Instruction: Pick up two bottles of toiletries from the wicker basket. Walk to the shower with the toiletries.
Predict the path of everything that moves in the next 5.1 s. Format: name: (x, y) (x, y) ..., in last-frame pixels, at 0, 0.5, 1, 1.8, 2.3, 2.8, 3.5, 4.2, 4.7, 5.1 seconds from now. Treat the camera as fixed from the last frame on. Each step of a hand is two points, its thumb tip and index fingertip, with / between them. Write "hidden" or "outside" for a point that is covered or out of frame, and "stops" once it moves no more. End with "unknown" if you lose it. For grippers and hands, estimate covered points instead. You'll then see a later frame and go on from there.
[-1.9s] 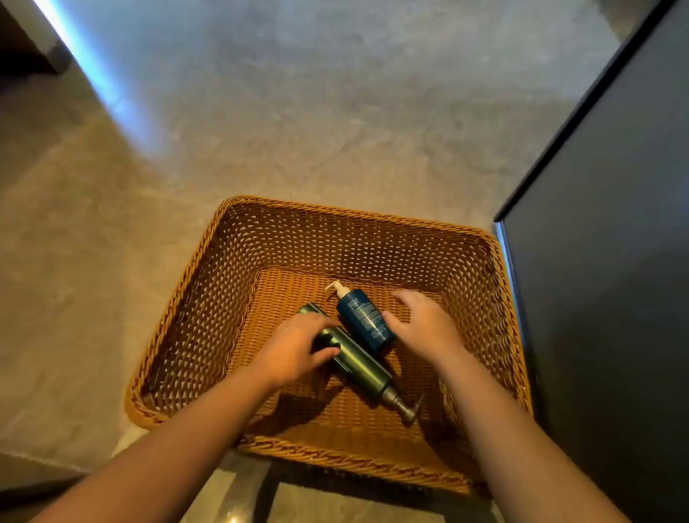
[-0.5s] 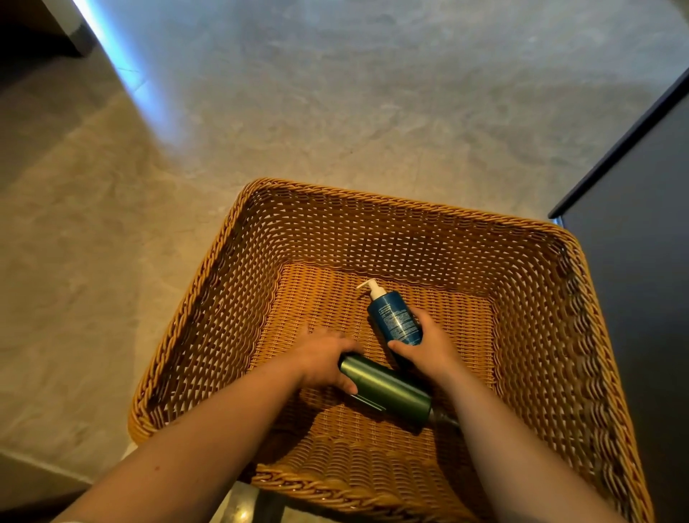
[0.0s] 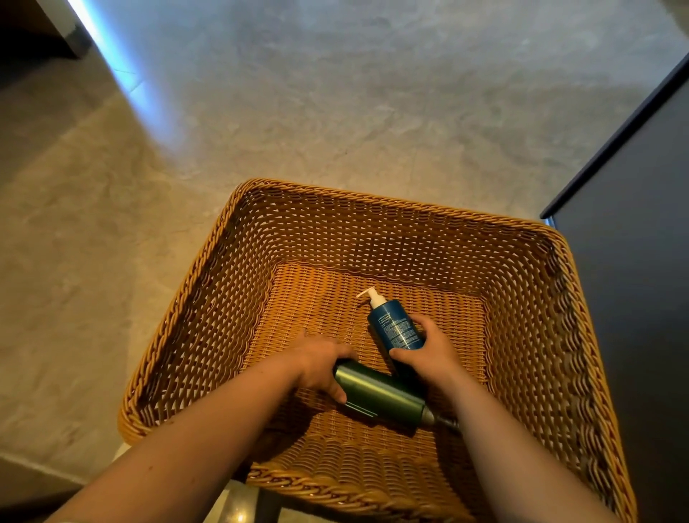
tall green pump bottle: (369, 389) (366, 389) (344, 360) (322, 261) (228, 79) hidden hidden hidden hidden hidden
blue bottle with white pump: (395, 329) (411, 322) (415, 296) (435, 226) outside hidden hidden hidden hidden hidden
left hand: (346, 397)/(358, 360) (342, 402)/(353, 362) (337, 381)/(334, 336) (336, 301)/(302, 261) (285, 165)/(181, 61) unknown
right hand: (387, 354)/(404, 315) (404, 344)/(423, 307) (407, 315)/(430, 273) (421, 255)/(466, 203) (410, 33)/outside unknown

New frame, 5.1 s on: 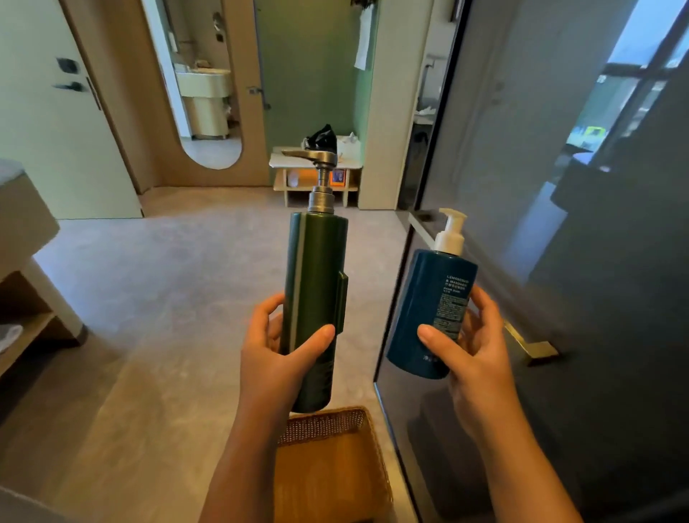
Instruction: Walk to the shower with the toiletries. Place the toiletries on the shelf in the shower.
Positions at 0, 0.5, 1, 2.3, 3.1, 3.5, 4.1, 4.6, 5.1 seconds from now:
tall green pump bottle: (315, 295) (430, 344) outside hidden hidden hidden hidden hidden hidden
blue bottle with white pump: (433, 307) (573, 416) hidden hidden hidden hidden hidden hidden hidden
left hand: (335, 338)/(298, 290) (441, 393)/(410, 331) outside unknown
right hand: (417, 339)/(459, 277) (542, 449)/(623, 392) unknown

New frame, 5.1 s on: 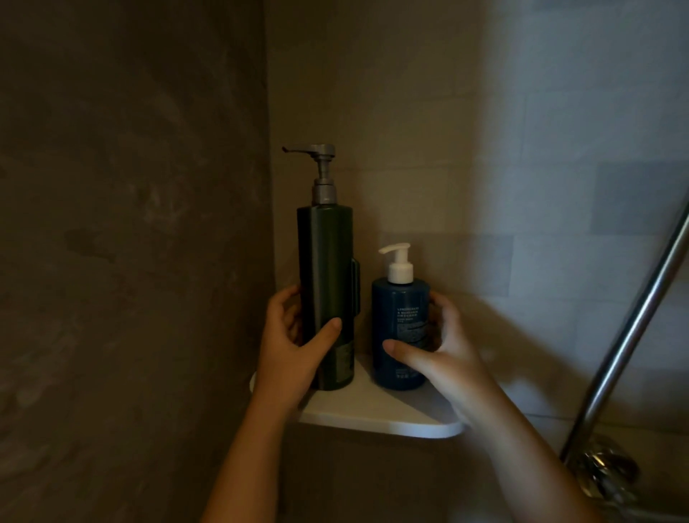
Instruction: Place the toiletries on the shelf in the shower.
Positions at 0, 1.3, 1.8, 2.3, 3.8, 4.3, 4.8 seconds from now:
tall green pump bottle: (326, 284) (308, 279) (309, 279) (299, 277) (282, 278) stops
blue bottle with white pump: (401, 328) (387, 325) (388, 325) (388, 325) (357, 327) (346, 323) (334, 319)
left hand: (338, 322)/(306, 282) (328, 323)/(293, 286) (324, 325)/(285, 277) (324, 322)/(278, 278) (343, 353)/(327, 313) (306, 354)/(294, 321) (288, 357)/(278, 329)
right hand: (381, 341)/(422, 290) (373, 340)/(396, 285) (374, 340)/(400, 286) (372, 337)/(399, 289) (356, 340)/(359, 297) (343, 334)/(358, 284) (329, 329)/(343, 283)

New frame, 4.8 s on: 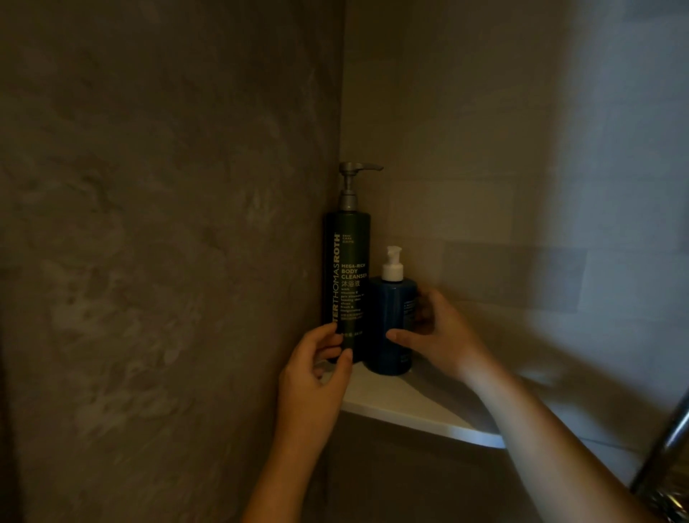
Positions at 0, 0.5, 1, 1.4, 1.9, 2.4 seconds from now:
left hand: (349, 352)/(344, 324) (350, 351)/(346, 323) (346, 351)/(344, 323) (344, 351)/(344, 323) (348, 352)/(348, 323) (371, 384)/(368, 355)
right hand: (386, 330)/(401, 287) (372, 316)/(409, 289) (392, 316)/(406, 289) (393, 317)/(403, 288) (391, 319)/(404, 289) (389, 325)/(404, 296)

